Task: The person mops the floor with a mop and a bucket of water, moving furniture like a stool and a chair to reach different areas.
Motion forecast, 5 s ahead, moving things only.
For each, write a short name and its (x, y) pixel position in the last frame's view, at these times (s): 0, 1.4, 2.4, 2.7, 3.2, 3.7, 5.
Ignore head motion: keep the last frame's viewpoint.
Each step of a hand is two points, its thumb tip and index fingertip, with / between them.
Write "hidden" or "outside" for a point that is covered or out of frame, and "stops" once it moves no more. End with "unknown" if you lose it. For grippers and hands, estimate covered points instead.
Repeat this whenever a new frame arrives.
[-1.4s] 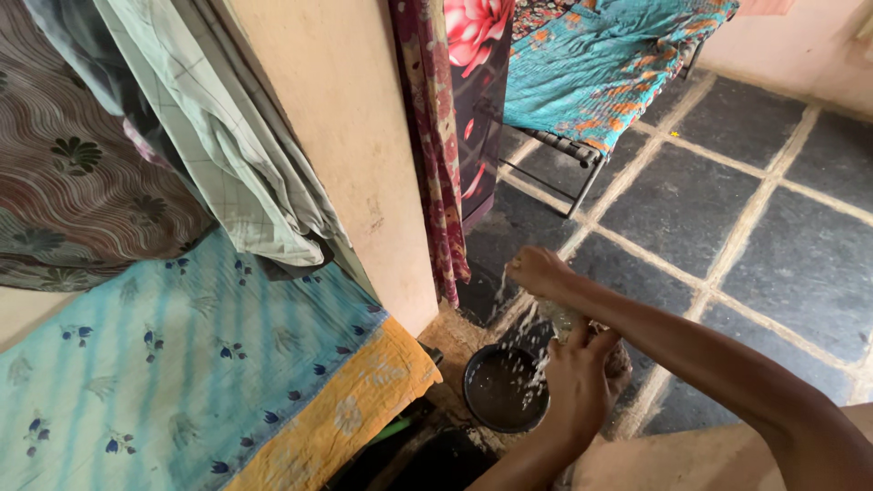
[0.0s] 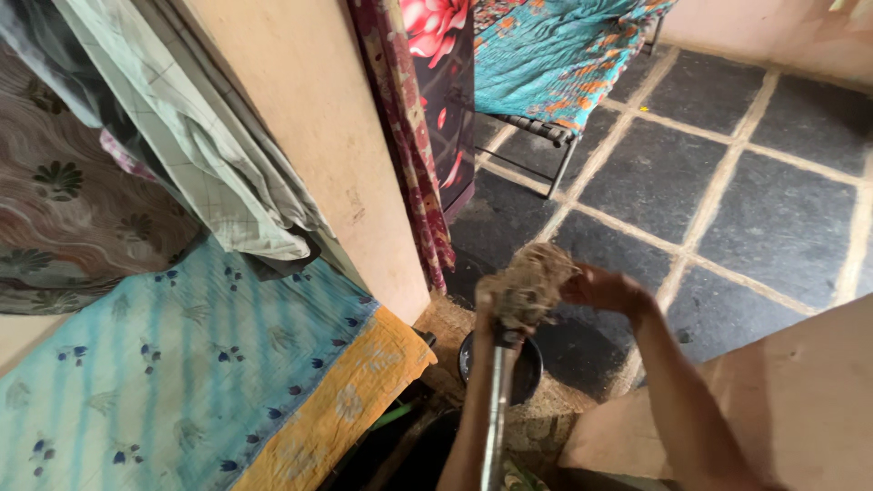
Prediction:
string mop with red and steel handle: (507, 341) (492, 339) (548, 319) (541, 340) (534, 325) (525, 308) (447, 444)
left hand: (492, 289)/(521, 283) (502, 318)/(481, 283) (594, 345)/(593, 321) (584, 363)/(583, 339) (578, 368)/(575, 340) (565, 333)/(553, 299) (467, 341)/(436, 321)
right hand: (564, 287)/(547, 262) (531, 215)/(537, 216) (485, 283)/(500, 295) (479, 316)/(492, 313) (484, 336)/(492, 331) (477, 250)/(486, 266) (473, 347)/(427, 340)

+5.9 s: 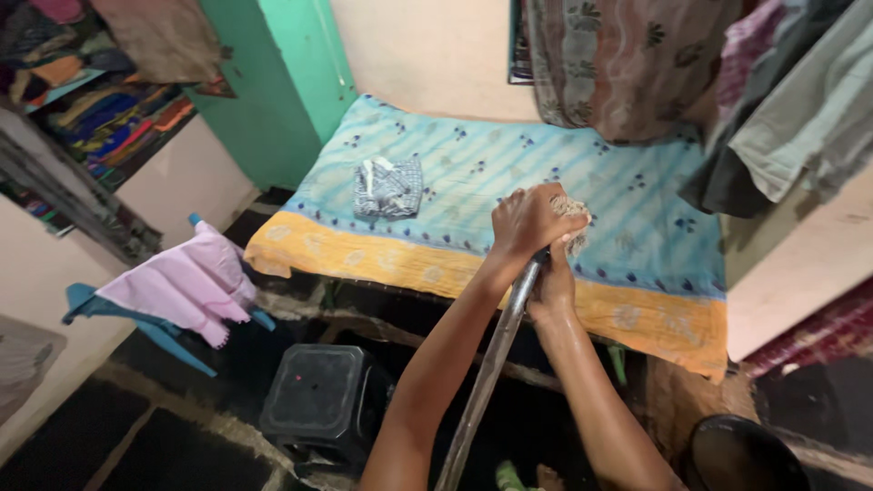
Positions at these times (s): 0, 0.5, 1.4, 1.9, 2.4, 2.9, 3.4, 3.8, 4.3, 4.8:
string mop with red and steel handle: (513, 314) (428, 253) (305, 200) (279, 197) (240, 152) (233, 168) (198, 180) (93, 270) outside (24, 181)
left hand: (586, 222)/(562, 202) (468, 142)/(454, 139) (310, 111)/(276, 84) (272, 164)/(256, 133) (236, 136)/(242, 143) (225, 152)/(240, 165) (194, 183)/(182, 176) (149, 193)/(143, 178) (89, 160)/(58, 145) (4, 142)/(34, 155)
right hand: (565, 237)/(536, 235) (457, 163)/(428, 160) (310, 109)/(288, 108) (293, 111)/(271, 128) (234, 101)/(219, 111) (224, 125)/(223, 136) (210, 139)/(207, 147) (191, 173)/(184, 177) (202, 180)/(200, 178) (202, 188)/(197, 190)

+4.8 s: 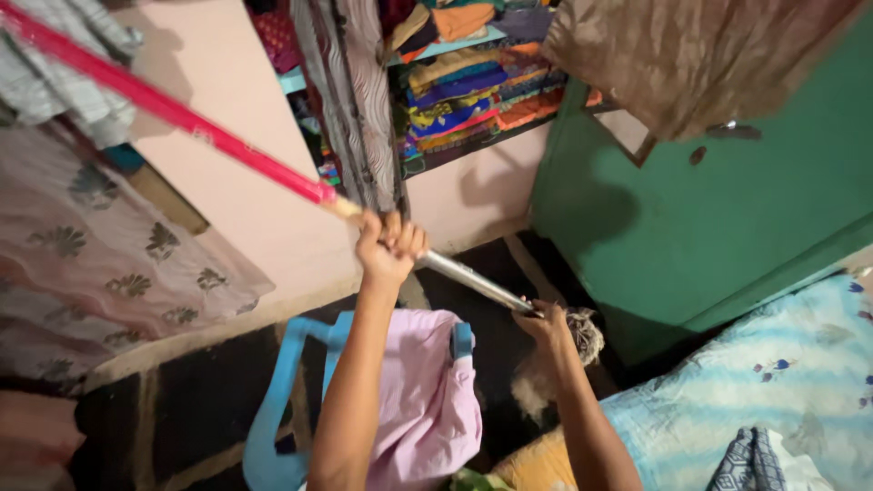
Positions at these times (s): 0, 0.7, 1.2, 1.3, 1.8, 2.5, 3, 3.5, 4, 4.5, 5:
string mop with red and steel handle: (348, 209) (384, 208) (410, 188) (423, 205) (467, 287) (459, 391) (433, 462) (440, 465) (438, 485) (442, 475) (442, 475)
left hand: (362, 213)/(385, 242) (346, 170)/(365, 196) (413, 161)/(415, 155) (429, 180)/(436, 182) (477, 297)/(481, 287) (451, 447)/(457, 419) outside outside (451, 486)/(470, 437) (429, 406)/(447, 385) (307, 410)/(315, 388)
right hand: (536, 291)/(527, 291) (550, 251)/(544, 249) (544, 287)/(545, 280) (513, 293)/(517, 285) (480, 291)/(489, 280) (485, 367)/(487, 364) (445, 483)/(455, 458) outside/(441, 467) (462, 446)/(475, 411) (444, 425)/(471, 385) (366, 435)/(374, 387)

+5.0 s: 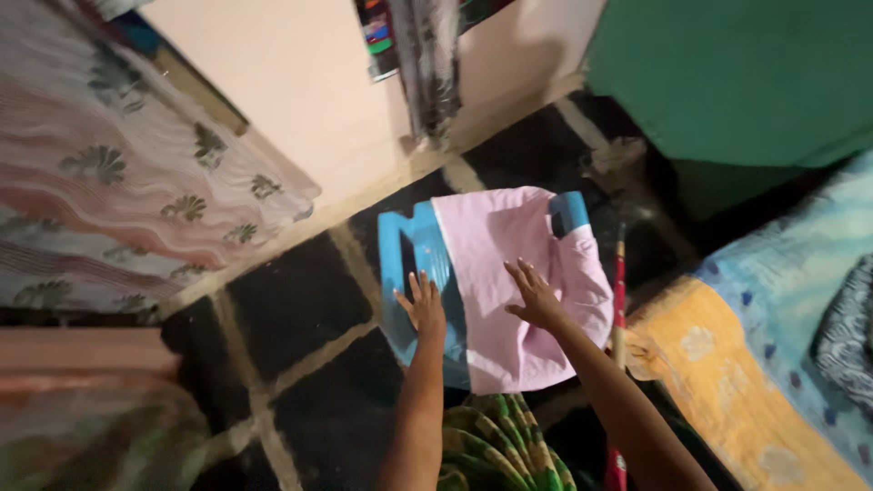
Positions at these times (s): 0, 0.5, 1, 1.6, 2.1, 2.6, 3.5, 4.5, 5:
string mop with red and steel handle: (618, 334) (618, 334) (618, 334) (618, 334) (618, 334) (618, 334) (618, 334) (486, 342) (462, 309)
blue plastic chair draped with pink cloth: (491, 293) (490, 288) (431, 312) (301, 319) (207, 327) stops
left hand: (432, 301)/(432, 280) (405, 322)/(394, 313) (336, 342)/(323, 334) (246, 394)/(236, 403) (246, 322)/(215, 330) (496, 360)/(480, 297) (479, 357)/(490, 329) (515, 418)/(506, 410) (417, 377)/(423, 365)
right hand: (508, 311)/(508, 264) (469, 341)/(457, 300) (375, 437)/(365, 392) (304, 413)/(269, 418) (299, 296)/(262, 283) (481, 268)/(466, 241) (529, 355)/(525, 321) (503, 354)/(499, 342) (503, 317)/(501, 304)

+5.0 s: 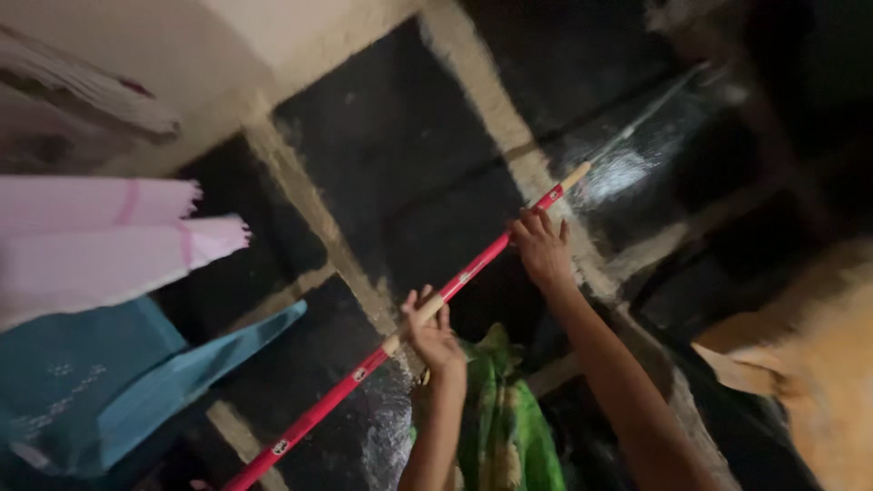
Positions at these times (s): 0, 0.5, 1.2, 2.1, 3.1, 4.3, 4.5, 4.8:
string mop with red and steel handle: (484, 259) outside hidden hidden hidden hidden hidden hidden
left hand: (405, 311)/(412, 293) outside outside unknown
right hand: (517, 238)/(516, 221) (601, 174)/(609, 157) outside outside outside outside outside outside

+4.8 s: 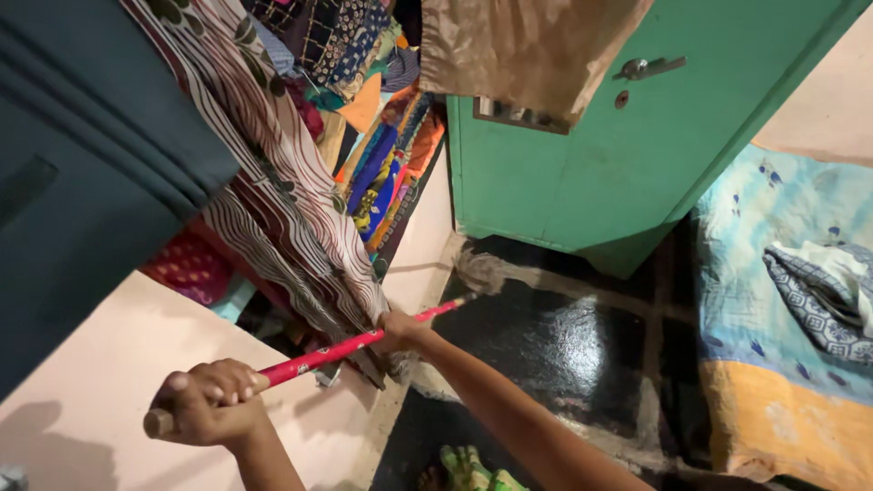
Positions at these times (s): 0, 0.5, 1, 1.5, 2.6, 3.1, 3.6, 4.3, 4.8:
string mop with red and steel handle: (357, 344) (551, 347) (582, 388) (384, 425) (549, 417) (474, 484) outside (409, 482) outside
left hand: (162, 391)/(208, 396) (446, 341)/(457, 354) (540, 433)/(531, 425) outside (466, 439)/(468, 446) outside outside outside outside
right hand: (375, 345)/(384, 342) (547, 344)/(558, 344) (587, 361)/(590, 368) (388, 394)/(388, 383) (554, 400)/(557, 393) (492, 422)/(499, 420) (329, 465)/(328, 449) (438, 454)/(446, 452) (572, 475)/(572, 469)

